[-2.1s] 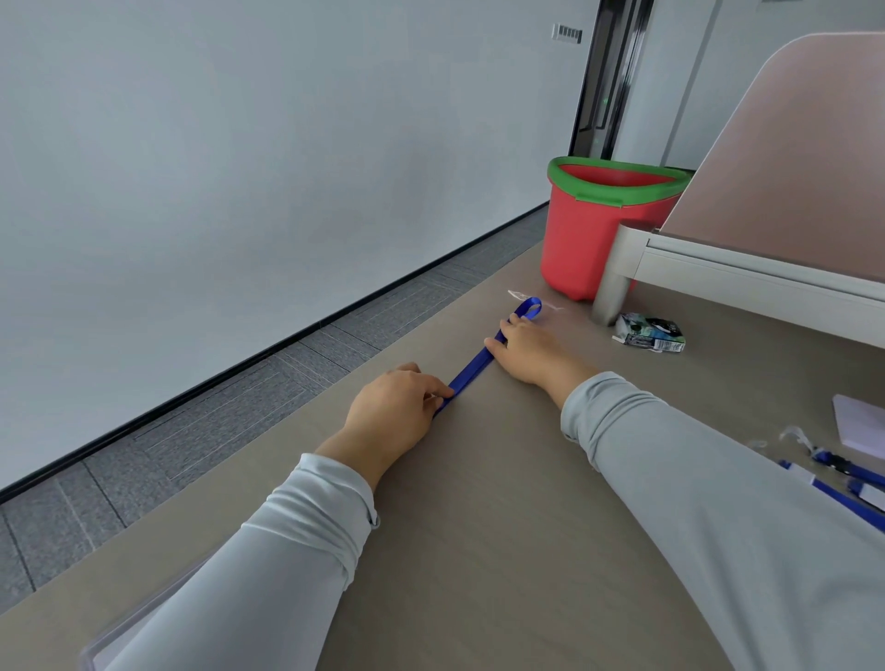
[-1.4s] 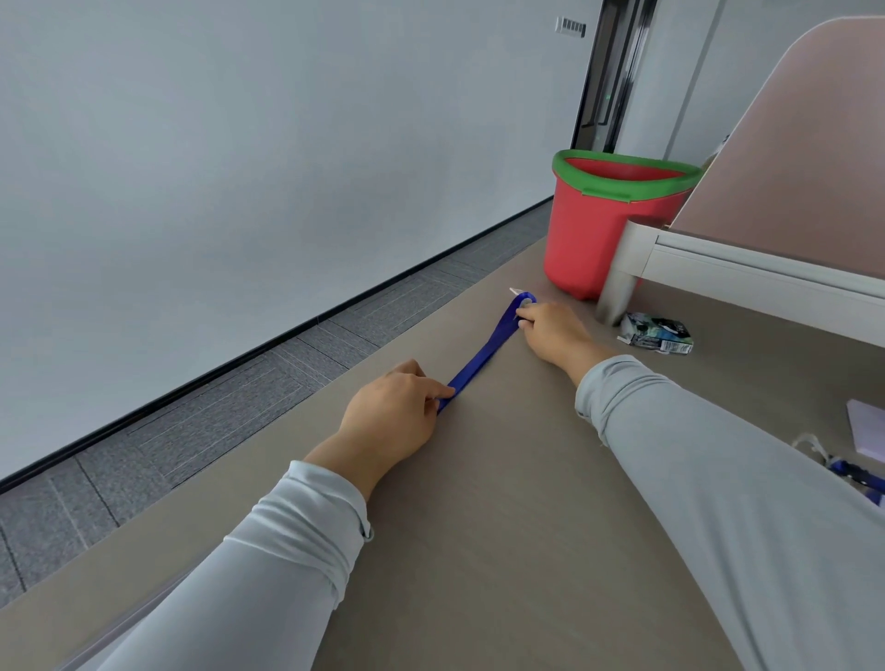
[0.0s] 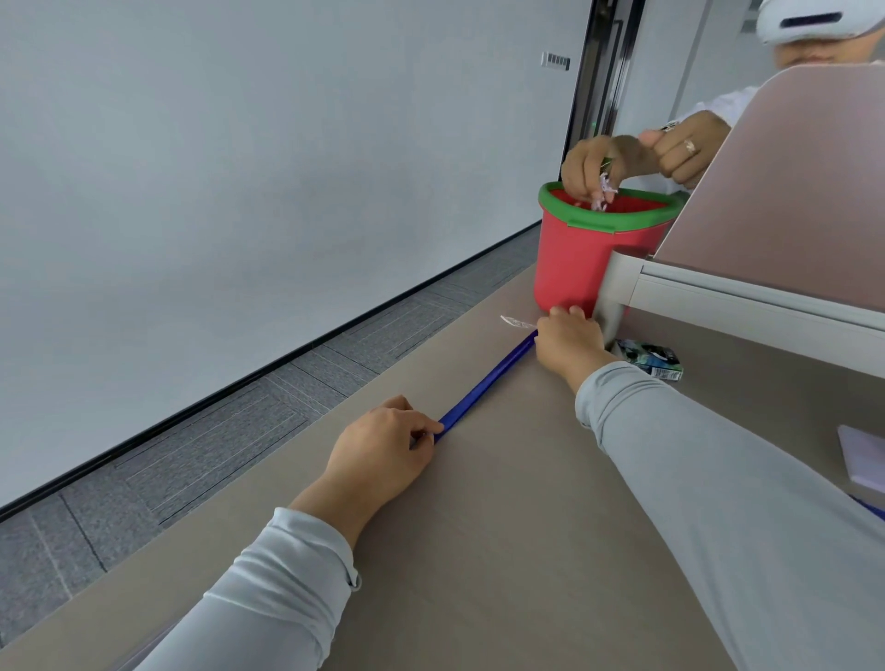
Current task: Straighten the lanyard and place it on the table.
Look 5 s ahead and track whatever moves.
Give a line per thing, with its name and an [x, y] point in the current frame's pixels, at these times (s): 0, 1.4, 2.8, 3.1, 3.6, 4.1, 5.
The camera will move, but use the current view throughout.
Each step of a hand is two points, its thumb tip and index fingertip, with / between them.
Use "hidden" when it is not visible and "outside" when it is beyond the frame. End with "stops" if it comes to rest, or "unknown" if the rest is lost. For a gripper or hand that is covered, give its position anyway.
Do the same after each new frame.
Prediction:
blue lanyard with black buckle: [480, 389] [471, 397] [429, 429] [430, 428] [421, 416] [394, 411] [425, 390]
left hand: [429, 426]/[449, 420] [418, 430]/[444, 424] [345, 454]/[366, 438] [262, 615]/[290, 570] outside/[214, 580] outside/[173, 563] outside/[162, 564]
right hand: [546, 332]/[544, 324] [523, 330]/[519, 333] [432, 406]/[450, 369] [387, 455]/[433, 403] [359, 460]/[415, 392] [338, 442]/[398, 375] [338, 435]/[392, 374]

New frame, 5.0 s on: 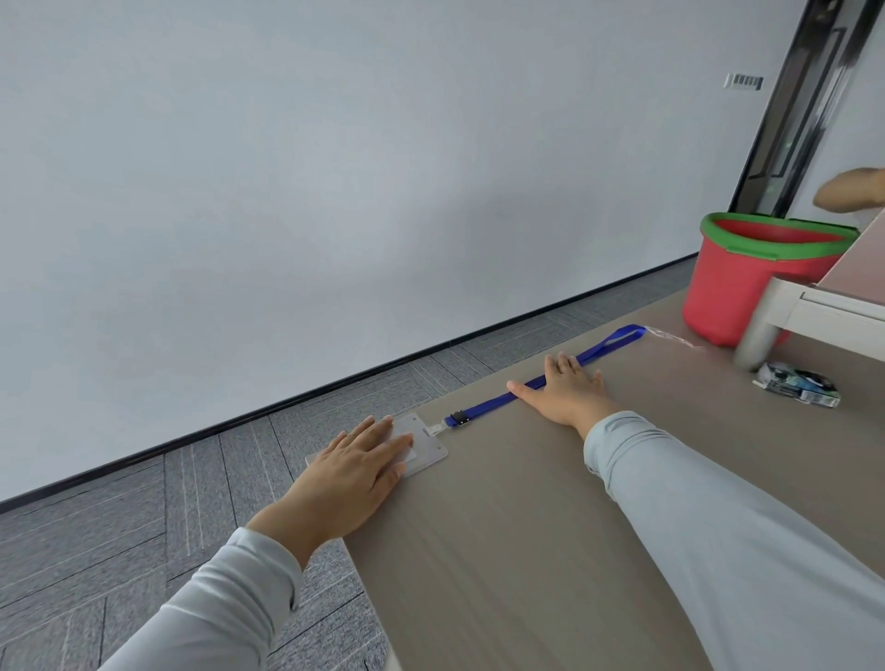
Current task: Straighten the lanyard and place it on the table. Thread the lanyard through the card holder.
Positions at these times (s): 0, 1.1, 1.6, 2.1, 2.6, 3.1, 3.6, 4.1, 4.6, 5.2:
left hand: [401, 464]/[412, 425] [776, 532]/[777, 491] outside unknown
right hand: [509, 384]/[550, 353] outside unknown

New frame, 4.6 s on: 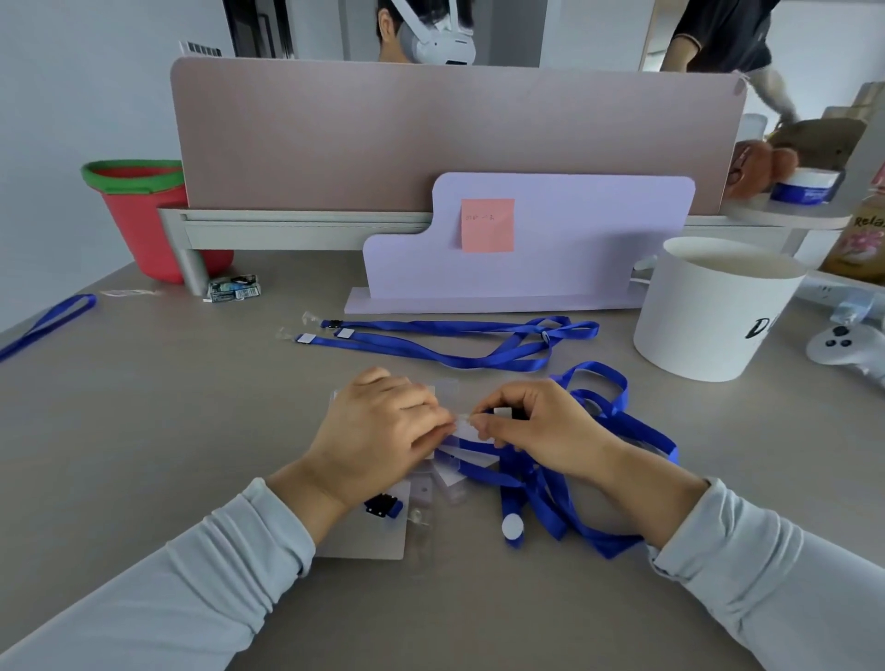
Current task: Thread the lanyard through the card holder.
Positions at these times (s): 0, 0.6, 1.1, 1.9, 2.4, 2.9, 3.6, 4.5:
clear card holder with gray-striped card: [391, 421] [403, 378] [448, 366] [446, 366] [444, 365] [419, 398] [594, 473] [751, 458]
coiled blue lanyard with clear hook: [567, 477] [566, 480] [569, 485] [563, 489] [566, 488] [549, 474] [724, 365] outside
left hand: [453, 419]/[445, 422] [446, 413]/[454, 402] [463, 412]/[462, 393] [458, 407]/[459, 408] [448, 398]/[459, 396] [460, 395]/[435, 354] [704, 433]/[687, 435] [868, 451]/[884, 447]
right hand: [468, 416]/[465, 422] [469, 412]/[458, 413] [470, 412]/[450, 407] [465, 411]/[449, 403] [469, 400]/[453, 394] [482, 389]/[474, 399] [705, 232]/[714, 240] outside

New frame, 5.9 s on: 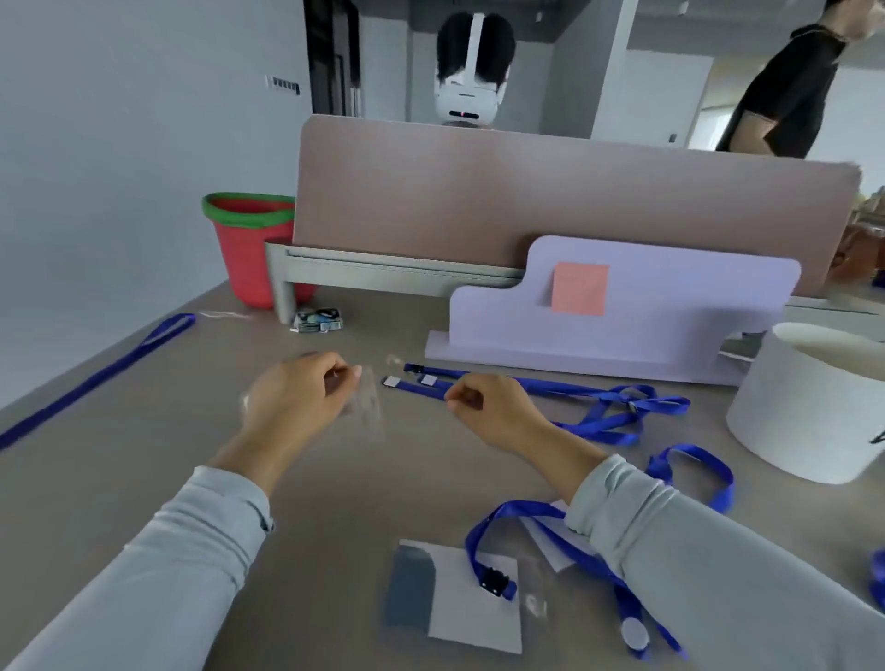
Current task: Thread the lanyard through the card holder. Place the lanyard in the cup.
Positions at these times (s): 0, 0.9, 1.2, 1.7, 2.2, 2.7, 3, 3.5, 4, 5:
clear card holder with gray-striped card: [325, 411] [304, 410] [344, 414] [368, 421] [356, 424] [362, 419] [349, 422] stops
blue lanyard with white clip: [574, 426] [556, 427] [579, 444] [601, 445] [602, 446] stops
left hand: [357, 362]/[345, 378] [325, 366]/[316, 378] [378, 403]/[360, 378] [411, 445]/[389, 405] [405, 422]/[374, 411] [411, 423]/[379, 408] [415, 407]/[410, 401] [414, 403]/[414, 403] [416, 407]/[411, 412] [423, 422]/[420, 425]
right hand: [450, 400]/[445, 402] [379, 396]/[385, 395] [406, 400]/[406, 402] [420, 425]/[428, 429] [418, 425]/[414, 425] [418, 427]/[416, 426] [420, 422]/[411, 416] [423, 420]/[416, 418] [424, 424]/[418, 426] [428, 423]/[423, 426]

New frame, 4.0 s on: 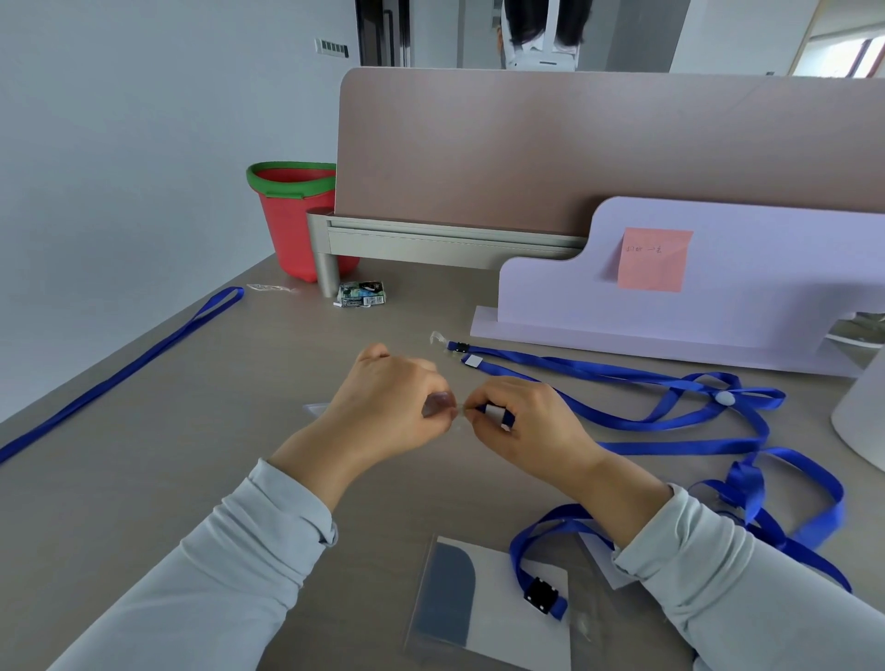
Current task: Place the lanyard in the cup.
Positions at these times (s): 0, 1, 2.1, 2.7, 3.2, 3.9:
clear card holder with gray-striped card: [384, 408] [388, 408] [827, 512] outside [870, 525] [829, 462]
blue lanyard with white clip: [678, 447] [685, 451] outside outside outside [841, 485]
left hand: [457, 393]/[452, 398] [465, 412]/[462, 414] outside outside outside [873, 357]/[842, 364]
right hand: [467, 412]/[460, 414] [471, 411]/[465, 415] outside outside outside outside

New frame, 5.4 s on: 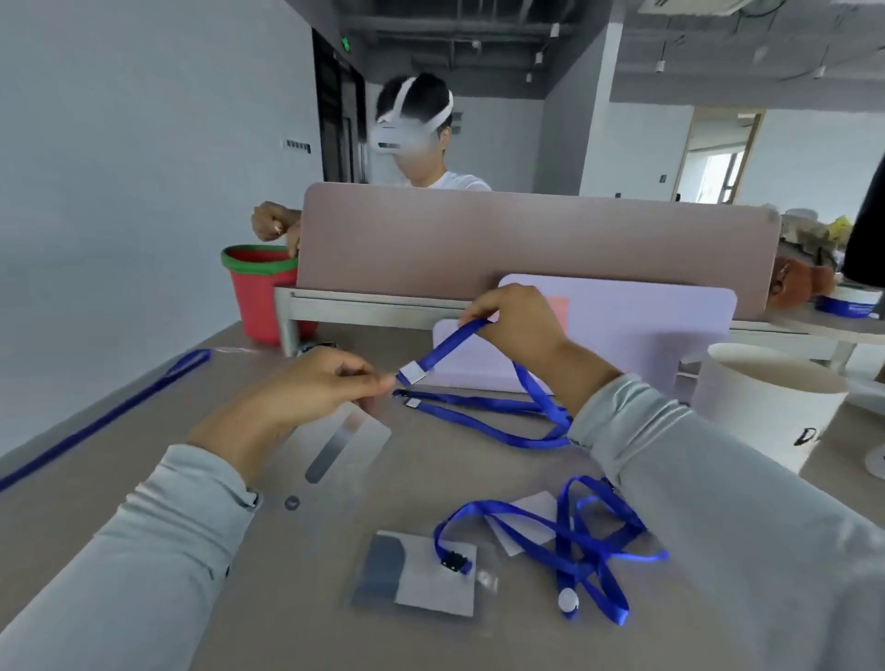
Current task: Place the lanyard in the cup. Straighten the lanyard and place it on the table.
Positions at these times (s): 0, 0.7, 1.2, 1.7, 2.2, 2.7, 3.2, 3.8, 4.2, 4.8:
clear card holder with gray-striped card: [325, 461] outside outside outside outside outside outside outside outside hidden
blue lanyard with white clip: [484, 327] [215, 337] [204, 441] [193, 449] [169, 440] [153, 429] [137, 432] [131, 428] [131, 428] [138, 421]
left hand: [399, 376]/[390, 401] [79, 491]/[46, 523] [71, 552]/[46, 558] [15, 595]/[21, 575] outside outside outside outside outside [7, 522]/[36, 512]
right hand: [482, 325]/[461, 324] [255, 313]/[232, 306] [250, 416]/[240, 401] [89, 522]/[136, 465] [55, 521]/[142, 453] [16, 541]/[118, 451] outside/[101, 451] outside/[94, 450] outside/[90, 450] [132, 453]/[129, 427]

